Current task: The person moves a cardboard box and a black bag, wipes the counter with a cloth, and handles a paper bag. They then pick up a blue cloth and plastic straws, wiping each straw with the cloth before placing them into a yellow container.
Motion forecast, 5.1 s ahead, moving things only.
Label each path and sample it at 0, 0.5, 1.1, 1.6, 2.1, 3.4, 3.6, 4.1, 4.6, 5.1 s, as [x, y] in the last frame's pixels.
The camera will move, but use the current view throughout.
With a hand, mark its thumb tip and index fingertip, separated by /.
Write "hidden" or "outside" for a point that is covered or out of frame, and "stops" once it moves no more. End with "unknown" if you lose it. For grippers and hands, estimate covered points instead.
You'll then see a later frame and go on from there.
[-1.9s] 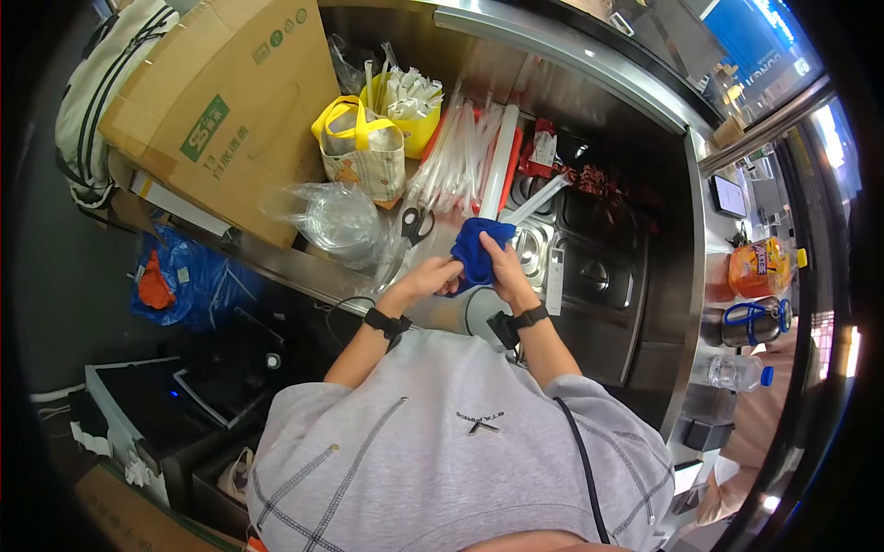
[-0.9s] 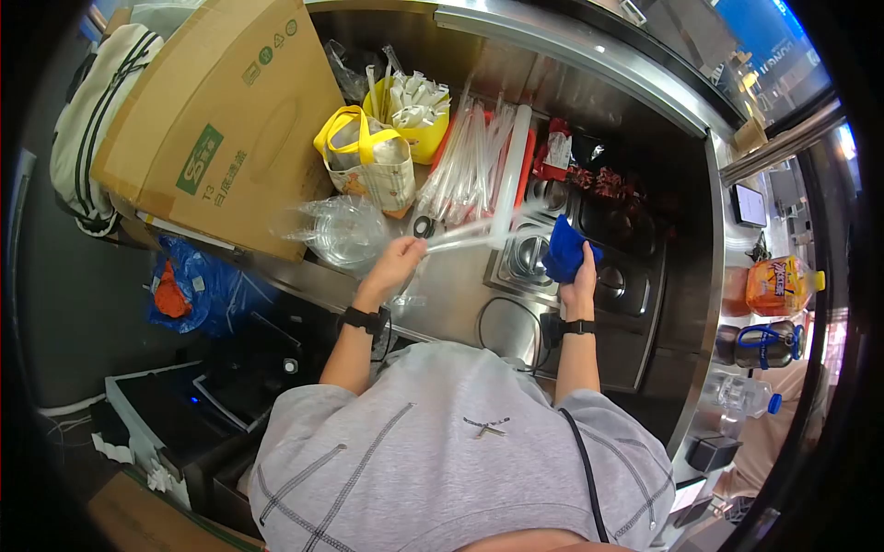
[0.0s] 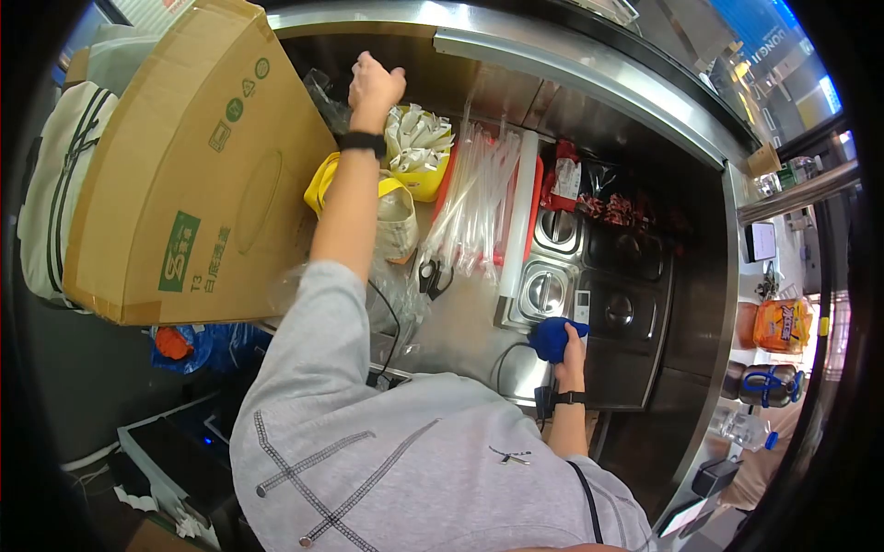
blue cloth: [552, 338] [549, 320] [517, 333] [485, 342] [457, 374] [496, 322] [553, 289] [552, 322] stops
clear wrapped straws: [441, 139] [418, 83] [502, 339] [469, 343] [452, 348] [481, 328] [457, 254] [339, 95] [360, 122] hidden
left hand: [395, 67]/[368, 59] [402, 50]/[400, 42] [540, 289]/[539, 288] [481, 279]/[479, 274] [440, 291]/[433, 290] [470, 332]/[472, 319] [424, 308]/[431, 305] [345, 90]/[337, 85] [383, 135]/[356, 113] [454, 211]/[455, 209]
right hand: [568, 324]/[561, 324] [565, 310]/[560, 306] [525, 336]/[518, 331] [499, 337]/[481, 333] [458, 394]/[456, 382] [509, 306]/[500, 305] [574, 276]/[567, 274] [563, 314]/[560, 313] [560, 326]/[566, 320] [576, 344]/[576, 349]

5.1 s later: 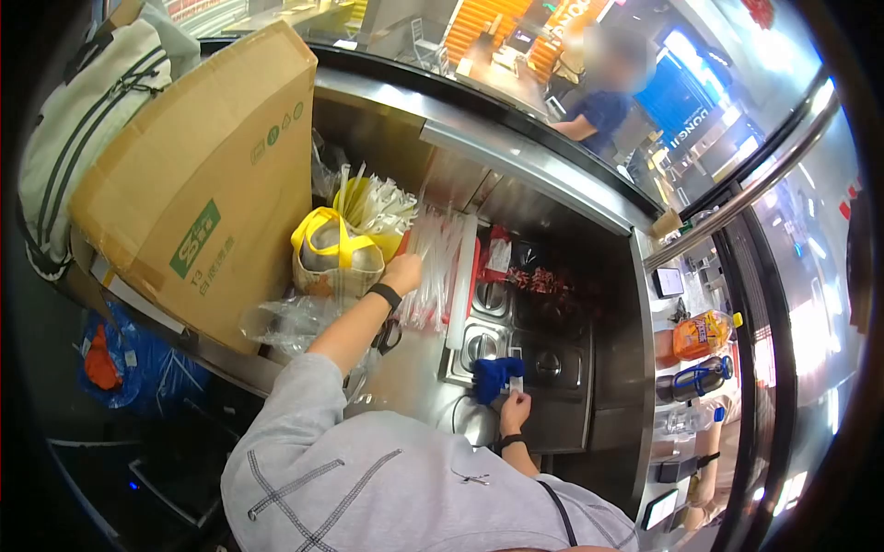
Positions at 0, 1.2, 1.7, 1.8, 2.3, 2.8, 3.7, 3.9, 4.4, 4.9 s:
clear wrapped straw: [416, 237] [361, 179] hidden hidden hidden hidden hidden hidden hidden hidden
clear wrapped straw: hidden hidden [416, 251] [414, 247] [354, 128] [350, 187] hidden hidden hidden hidden
pair of clear wrapped straws: hidden hidden hidden hidden hidden hidden [426, 235] [387, 150] [343, 136] [344, 156]
left hand: [414, 272]/[413, 270] [370, 189]/[353, 175] [420, 283]/[409, 270] [417, 283]/[406, 274] [378, 199]/[372, 194] [370, 203]/[349, 181] [415, 276]/[409, 261] [401, 222]/[389, 211] [354, 179]/[343, 169] [354, 186]/[343, 181]
right hand: [515, 390]/[515, 396] [503, 407]/[502, 412] stops

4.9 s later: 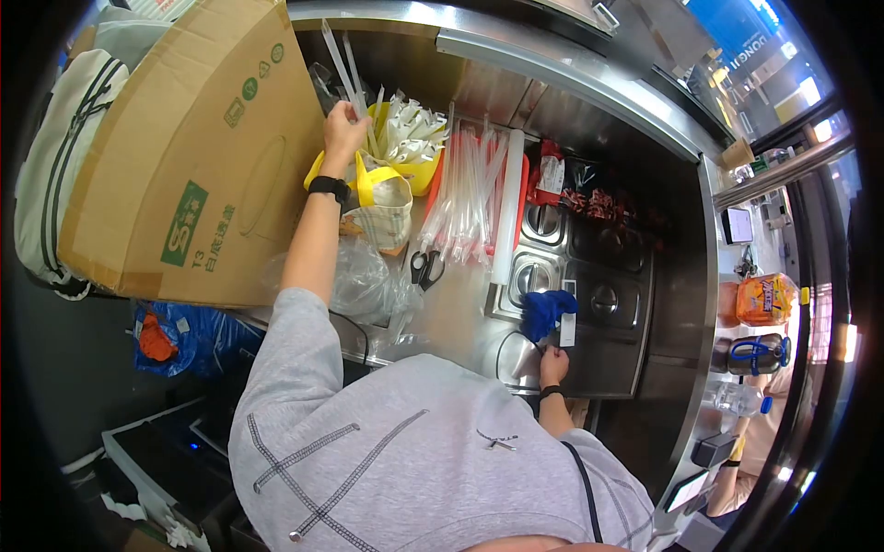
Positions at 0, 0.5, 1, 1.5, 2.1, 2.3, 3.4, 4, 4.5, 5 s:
pair of clear wrapped straws: [351, 86] [351, 78] [348, 95] [355, 99] [372, 93] [379, 92] hidden hidden hidden hidden
left hand: [368, 115]/[355, 111] [373, 123]/[356, 109] [374, 110]/[339, 90] [355, 56]/[324, 38] [377, 45]/[370, 37] [384, 46]/[386, 48] [353, 99]/[362, 68] [373, 81]/[355, 50] [369, 92]/[365, 88] [419, 112]/[412, 87]
right hand: [551, 347]/[550, 353] [552, 347]/[550, 353] [551, 346]/[550, 353] [552, 346]/[552, 352] [553, 347]/[552, 352] [558, 345]/[558, 350] [470, 232]/[482, 215] [485, 245]/[498, 226] [489, 243]/[494, 227] [502, 234]/[504, 223]

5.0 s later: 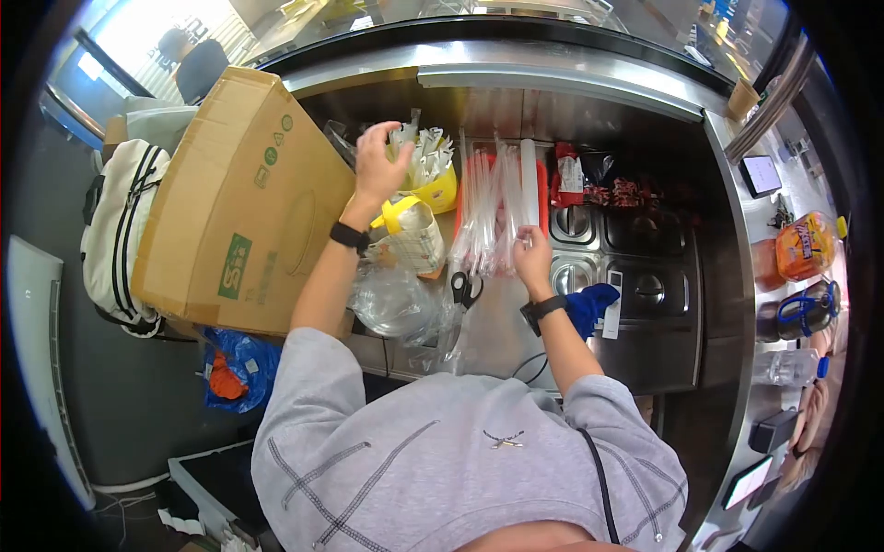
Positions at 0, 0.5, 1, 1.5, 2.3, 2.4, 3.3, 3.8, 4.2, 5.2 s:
bunch of clear wrapped straws: [511, 193] [506, 194] [504, 201] [478, 204] [481, 223] [482, 223] [379, 150] [395, 158] [405, 168] [406, 171]
bunch of clear wrapped straws: hidden hidden hidden hidden hidden hidden [474, 212] [474, 212] [474, 212] [489, 202]
left hand: [409, 146]/[398, 126] [522, 209]/[514, 199] [517, 221]/[519, 213] [502, 216]/[499, 202] [466, 187]/[455, 148] [470, 187]/[456, 147] [349, 104]/[338, 85] [388, 125]/[379, 113] [405, 159]/[400, 150] [492, 233]/[480, 225]
right hand: [521, 240]/[522, 230] [539, 263]/[544, 249] [529, 275]/[525, 262] [506, 281]/[498, 279] [514, 290]/[500, 291] [513, 292]/[501, 291] [535, 280]/[525, 275] [527, 274]/[518, 272] [518, 273]/[530, 261] [545, 292]/[550, 290]

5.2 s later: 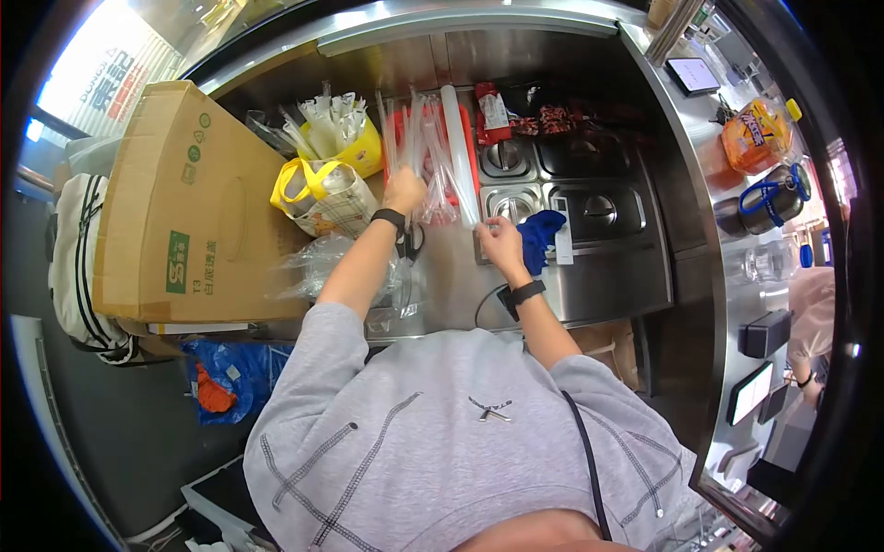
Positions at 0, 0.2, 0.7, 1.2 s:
bunch of clear wrapped straws: [412, 152] [410, 153] [403, 161] [442, 171]
left hand: [418, 180]/[407, 175] [408, 177]/[400, 175] [408, 201]/[406, 193] [440, 223]/[431, 210]
right hand: [482, 226]/[489, 224] [477, 223]/[479, 221] [458, 221]/[458, 211] [440, 247]/[437, 235]

